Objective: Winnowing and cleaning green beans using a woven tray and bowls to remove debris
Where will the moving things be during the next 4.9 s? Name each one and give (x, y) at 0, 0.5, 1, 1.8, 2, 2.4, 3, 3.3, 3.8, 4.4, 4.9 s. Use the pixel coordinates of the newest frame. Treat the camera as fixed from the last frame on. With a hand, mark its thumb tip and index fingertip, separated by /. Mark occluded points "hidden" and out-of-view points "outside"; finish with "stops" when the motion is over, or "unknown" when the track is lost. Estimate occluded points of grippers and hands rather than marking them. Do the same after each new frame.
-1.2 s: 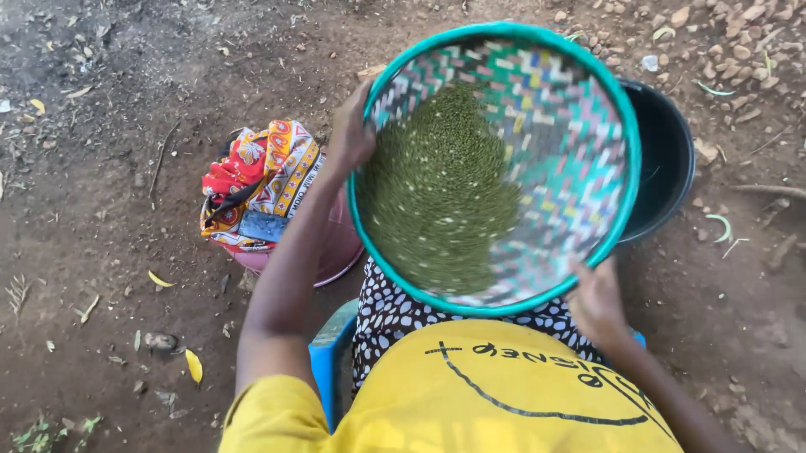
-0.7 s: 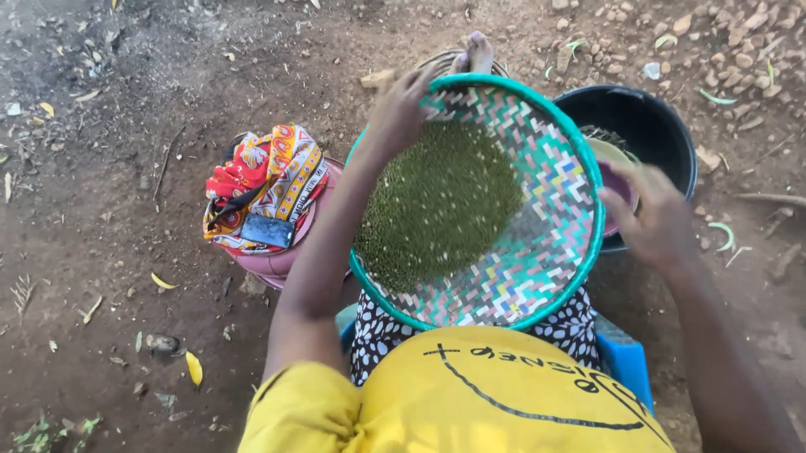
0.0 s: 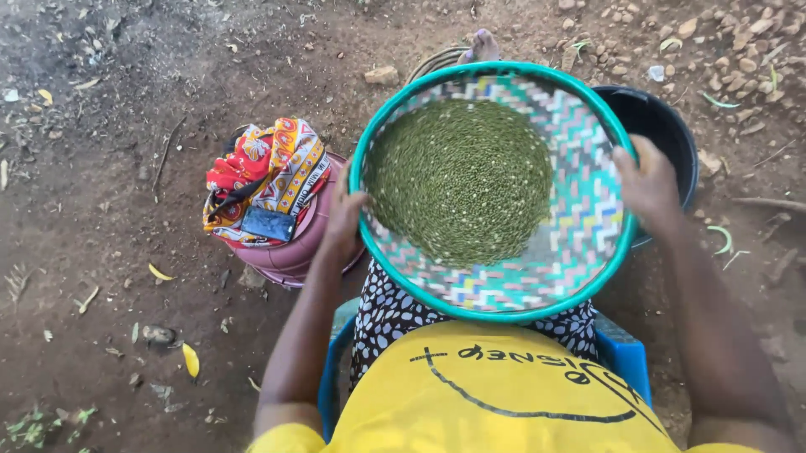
left hand: (369, 205)/(353, 163) (383, 200)/(381, 140) (371, 204)/(367, 141) (411, 215)/(401, 181) (448, 267)/(444, 255) (420, 239)/(413, 221) (379, 220)/(357, 175) (373, 242)/(351, 190) (369, 246)/(345, 196) (419, 233)/(417, 203) (464, 272)/(457, 272)
right hand: (617, 152)/(616, 143) (507, 307)/(474, 300) (434, 226)/(399, 222) (528, 246)/(519, 233) (494, 274)/(488, 270) (583, 226)/(597, 193) (605, 206)/(625, 174) (471, 313)/(440, 298) (466, 182)/(456, 160) (532, 270)/(528, 268) (508, 264)/(514, 269)

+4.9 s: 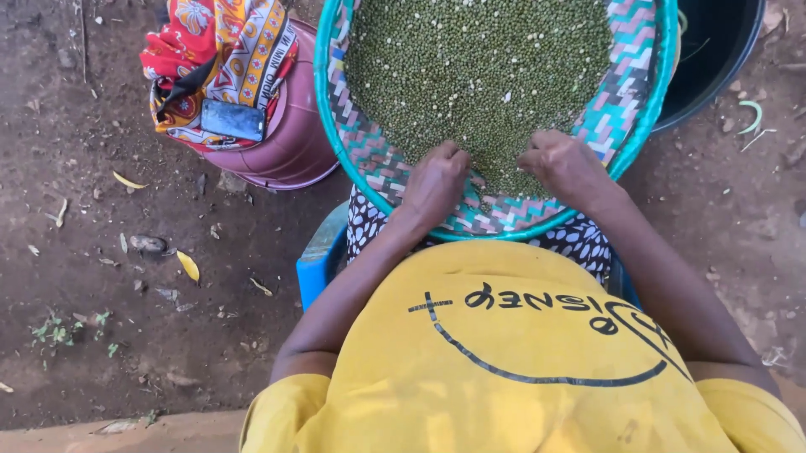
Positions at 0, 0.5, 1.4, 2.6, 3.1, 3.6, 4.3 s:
left hand: (468, 174)/(461, 174) (477, 194)/(473, 197) (484, 153)/(489, 146) (447, 163)/(450, 166) (457, 169)/(453, 175) (489, 175)/(490, 179) (463, 127)/(463, 145)
right hand: (522, 164)/(529, 170) (519, 163)/(532, 168) (514, 159)/(510, 135) (488, 165)/(495, 164) (499, 171)/(498, 168) (523, 149)/(519, 149) (496, 178)/(494, 173)

